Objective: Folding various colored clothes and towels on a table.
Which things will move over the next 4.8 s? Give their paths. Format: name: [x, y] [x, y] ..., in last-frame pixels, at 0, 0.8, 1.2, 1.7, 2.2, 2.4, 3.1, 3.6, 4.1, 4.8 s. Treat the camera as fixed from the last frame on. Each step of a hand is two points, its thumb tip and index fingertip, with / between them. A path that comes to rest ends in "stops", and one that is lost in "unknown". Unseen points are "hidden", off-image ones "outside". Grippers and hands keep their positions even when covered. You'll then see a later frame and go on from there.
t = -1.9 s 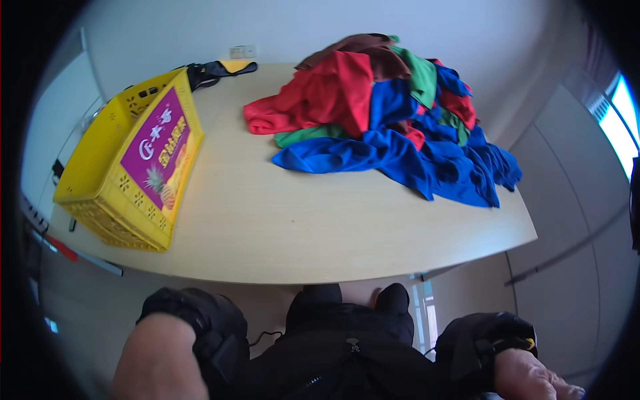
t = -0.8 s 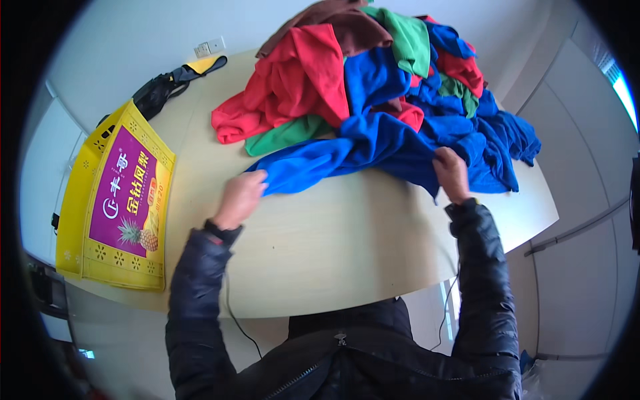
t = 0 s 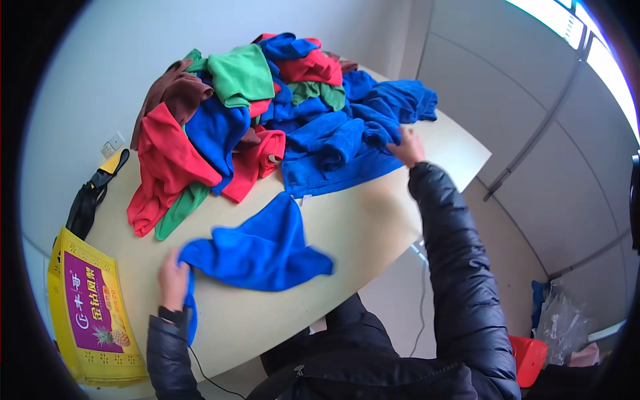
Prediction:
blue towel with a dark stain: [258, 252] [187, 236] stops
blue towel with a white tag: [338, 152] [382, 181] [359, 127] [448, 165] [419, 324] [412, 351] [397, 339] [376, 330] stops
left hand: [183, 264]/[176, 248] [340, 180]/[339, 166] [288, 34]/[294, 25] [414, 40]/[418, 38] [436, 234]/[453, 238] [404, 291]/[413, 294] [373, 385]/[384, 377] [372, 385]/[377, 377] [374, 384]/[374, 382] [360, 332]/[365, 331]
right hand: [386, 146]/[394, 131] [446, 210]/[436, 207] [481, 84]/[470, 78] [606, 159]/[599, 154] [415, 379]/[417, 368] [356, 360]/[356, 356] [378, 362]/[372, 361] [418, 379]/[419, 377] [426, 373]/[424, 372] [411, 331]/[410, 330]

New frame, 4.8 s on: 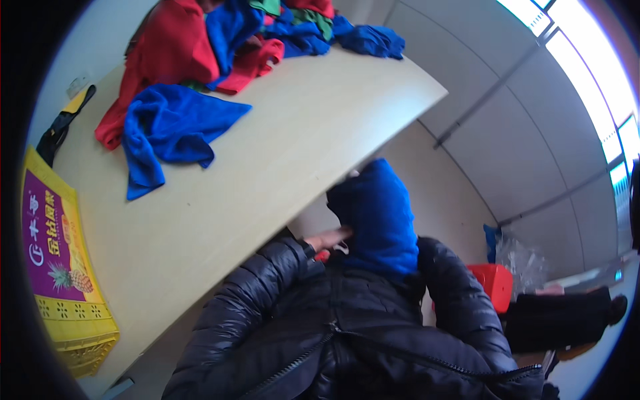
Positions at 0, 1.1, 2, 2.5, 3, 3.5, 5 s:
left hand: [357, 233]/[358, 236] [306, 247]/[312, 249] [349, 258]/[351, 260] [339, 221]/[341, 222] [322, 184]/[321, 182] [299, 150]/[297, 146] [279, 296]/[279, 286]
right hand: [404, 231]/[401, 234] [430, 266]/[429, 271] [368, 121]/[369, 109] [376, 122]/[377, 110] [380, 126]/[382, 113] [391, 131]/[391, 119] [384, 210]/[374, 217]

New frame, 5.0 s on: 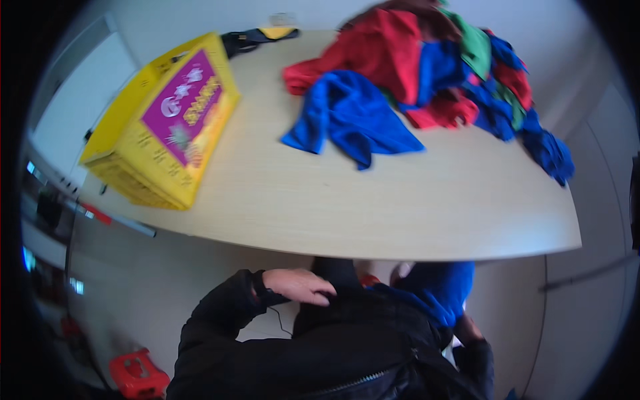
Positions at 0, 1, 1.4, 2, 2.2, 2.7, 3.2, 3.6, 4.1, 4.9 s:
blue towel with a dark stain: [350, 118] [367, 117] [409, 90] [395, 169] [397, 167] [393, 166] [372, 181] [363, 176] [360, 180] [385, 210]
left hand: [329, 298]/[336, 292] [268, 124]/[270, 119] [248, 83]/[254, 70] [285, 146]/[288, 137] [306, 138]/[313, 127] [290, 153]/[292, 146] [240, 217]/[240, 207] [232, 198]/[234, 195] [192, 200]/[196, 194] [398, 169]/[402, 148]
right hand: [461, 309]/[449, 308] [433, 141]/[435, 133] [538, 93]/[538, 86] [494, 235]/[496, 230] [494, 240]/[496, 236] [502, 239]/[505, 237] [508, 239]/[508, 237] [515, 216]/[515, 212] [538, 218]/[538, 210] [410, 184]/[404, 164]

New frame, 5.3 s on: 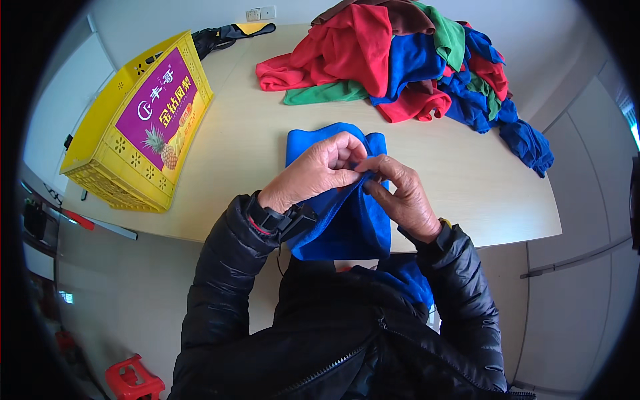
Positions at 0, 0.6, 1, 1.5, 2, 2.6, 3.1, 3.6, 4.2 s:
blue towel with a dark stain: [342, 208] [342, 201] [350, 197] [361, 197] [365, 200] [368, 200] [350, 201] [355, 183] [426, 171]
left hand: [361, 177]/[368, 156] [252, 213]/[270, 186] [284, 244]/[297, 218] [330, 248]/[339, 224] [335, 261]/[338, 236] [337, 254]/[336, 226] [340, 269]/[343, 239] [305, 242]/[305, 236] [332, 219]/[327, 203]
right hand: [370, 186]/[359, 172] [394, 152]/[391, 139] [401, 145]/[396, 134] [394, 156]/[389, 145] [393, 155]/[387, 145] [391, 158]/[386, 149] [383, 126]/[378, 116] [424, 89]/[416, 82] [488, 80]/[481, 74]

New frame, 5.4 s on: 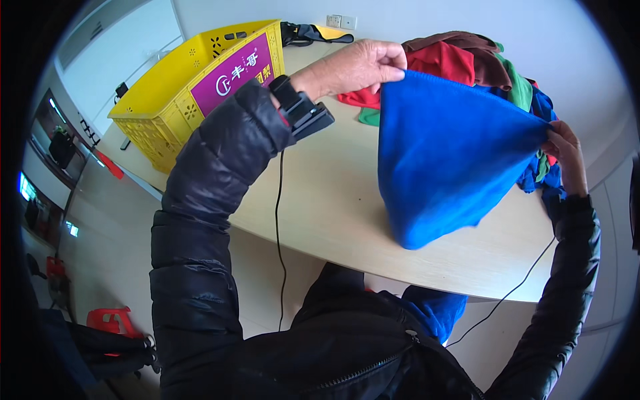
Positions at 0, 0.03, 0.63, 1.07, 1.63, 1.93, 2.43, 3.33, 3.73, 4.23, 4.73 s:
blue towel with a dark stain: [448, 155] [453, 154] [425, 204] [425, 204] [425, 204] [425, 204] [425, 204] [414, 196] [415, 207] [408, 216] [401, 222]
left hand: [404, 81]/[399, 79] [406, 70]/[401, 67] [349, 94]/[354, 101] [433, 109]/[430, 111] [440, 134]/[436, 127] [477, 236]/[474, 230] [473, 244]/[470, 241] [336, 214]/[342, 206] [334, 224]/[336, 221] [341, 251]/[342, 242] [367, 149]/[369, 140]
right hand: [552, 126]/[547, 121] [553, 125]/[547, 121] [459, 239]/[454, 228] [379, 188]/[370, 183] [445, 170]/[424, 173] [508, 153]/[494, 150] [465, 153]/[468, 155] [439, 258]/[442, 246] [448, 262]/[447, 256] [443, 266]/[443, 264] [457, 187]/[458, 176]

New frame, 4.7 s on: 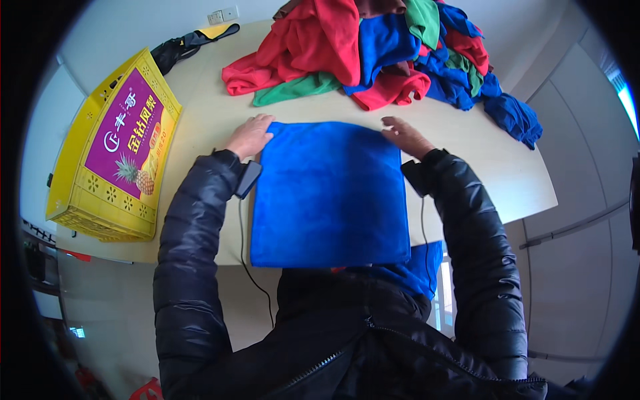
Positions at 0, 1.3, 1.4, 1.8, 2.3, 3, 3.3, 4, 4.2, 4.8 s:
blue towel with a dark stain: [330, 195] [336, 189] [336, 189] [339, 192] [348, 183] [347, 188] [334, 191] [337, 192] [348, 188] [362, 196]
left hand: [271, 133]/[271, 122] [277, 129]/[276, 124] [278, 128]/[278, 124] [315, 177]/[317, 164] [382, 265]/[394, 249] [277, 200]/[284, 186] [357, 253]/[363, 249] [352, 261]/[355, 259] [325, 229]/[327, 227] [320, 246]/[321, 239]
right hand: [382, 133]/[381, 121] [394, 129]/[395, 125] [393, 130]/[394, 126] [396, 126]/[398, 124] [395, 110]/[391, 108] [375, 88]/[372, 88] [393, 131]/[390, 130] [408, 140]/[407, 137] [434, 165]/[433, 163] [444, 194]/[442, 182]

